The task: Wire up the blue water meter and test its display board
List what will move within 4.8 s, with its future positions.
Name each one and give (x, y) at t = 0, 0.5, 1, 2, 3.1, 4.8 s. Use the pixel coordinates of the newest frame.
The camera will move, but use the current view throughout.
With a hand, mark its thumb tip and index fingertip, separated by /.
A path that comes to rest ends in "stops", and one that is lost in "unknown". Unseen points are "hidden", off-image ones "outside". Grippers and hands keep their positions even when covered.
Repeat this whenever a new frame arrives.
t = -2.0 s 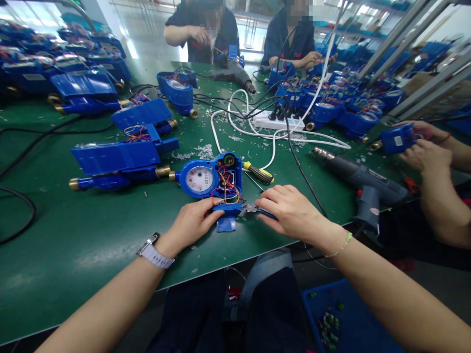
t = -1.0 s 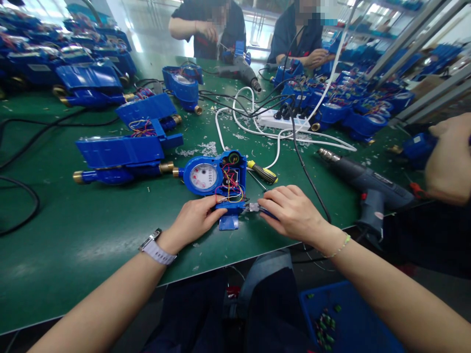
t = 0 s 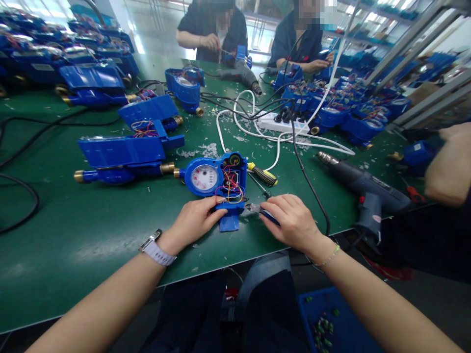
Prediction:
blue-handled cutting pliers: (263, 213) (269, 218) (269, 219) (255, 236) (245, 225) (284, 209)
left hand: (225, 210)/(226, 202) (225, 211)/(226, 204) (225, 212)/(226, 203) (225, 212)/(227, 204) (221, 205)/(207, 222) (228, 206)/(223, 211)
right hand: (262, 214)/(262, 208) (273, 228)/(273, 228) (265, 231)/(270, 232) (261, 235)/(254, 227) (245, 229)/(242, 214) (359, 211)/(377, 209)

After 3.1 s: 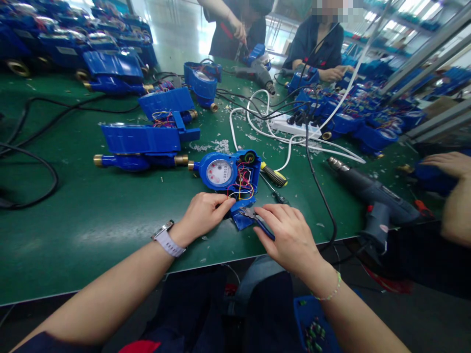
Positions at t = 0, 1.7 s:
blue-handled cutting pliers: (258, 222) (295, 210)
left hand: (233, 200)/(218, 216) (240, 202)/(234, 206)
right hand: (256, 226)/(253, 211) (367, 219)/(384, 219)

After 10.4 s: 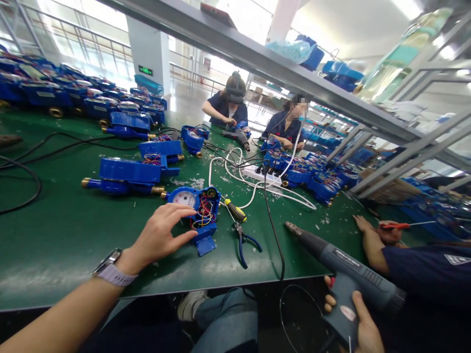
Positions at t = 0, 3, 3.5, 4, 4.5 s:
dark gray heat gun: (350, 276) (308, 225) stops
left hand: (195, 231)/(196, 214) (157, 232)/(162, 210) (162, 205)/(160, 190) (195, 227)/(192, 221) (202, 229)/(204, 223)

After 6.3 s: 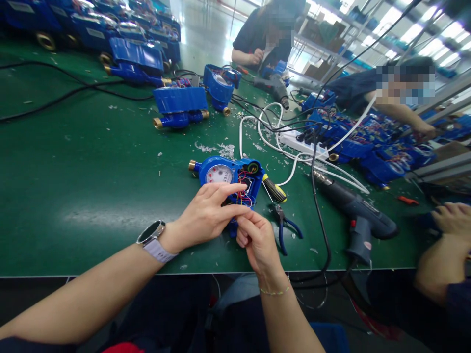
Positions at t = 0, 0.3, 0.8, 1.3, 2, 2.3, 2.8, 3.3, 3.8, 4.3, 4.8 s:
left hand: (233, 210)/(247, 208) (237, 211)/(240, 212) (237, 211)/(240, 212) (239, 216)/(241, 218) (232, 206)/(233, 198) (238, 212)/(238, 203) (235, 209)/(238, 211) (236, 209)/(237, 213) stops
right hand: (237, 216)/(239, 223) (239, 220)/(239, 228) (242, 222)/(241, 224) (245, 225)/(244, 230) (255, 222)/(252, 231) (253, 215)/(249, 209) (250, 211)/(245, 209) (244, 207)/(242, 214) (246, 216)/(243, 213) (250, 210)/(247, 214) (243, 215)/(238, 212)

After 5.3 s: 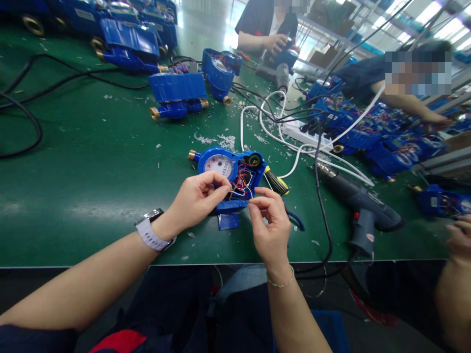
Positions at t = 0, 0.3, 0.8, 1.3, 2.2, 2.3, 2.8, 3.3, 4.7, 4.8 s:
left hand: (230, 188)/(229, 191) (222, 208)/(217, 198) (225, 204)/(223, 197) (233, 205)/(232, 207) (232, 208)/(232, 206) (233, 207)/(232, 206) (233, 207)/(238, 206) (233, 205)/(236, 207) (221, 199)/(225, 189) (221, 201)/(227, 190)
right hand: (253, 204)/(250, 204) (258, 219)/(257, 217) (248, 214)/(247, 205) (243, 208)/(238, 210) (238, 208)/(233, 210) (238, 208)/(231, 210) (239, 211)/(230, 210) (238, 207)/(233, 211) (248, 206)/(248, 208) (248, 207)/(247, 209)

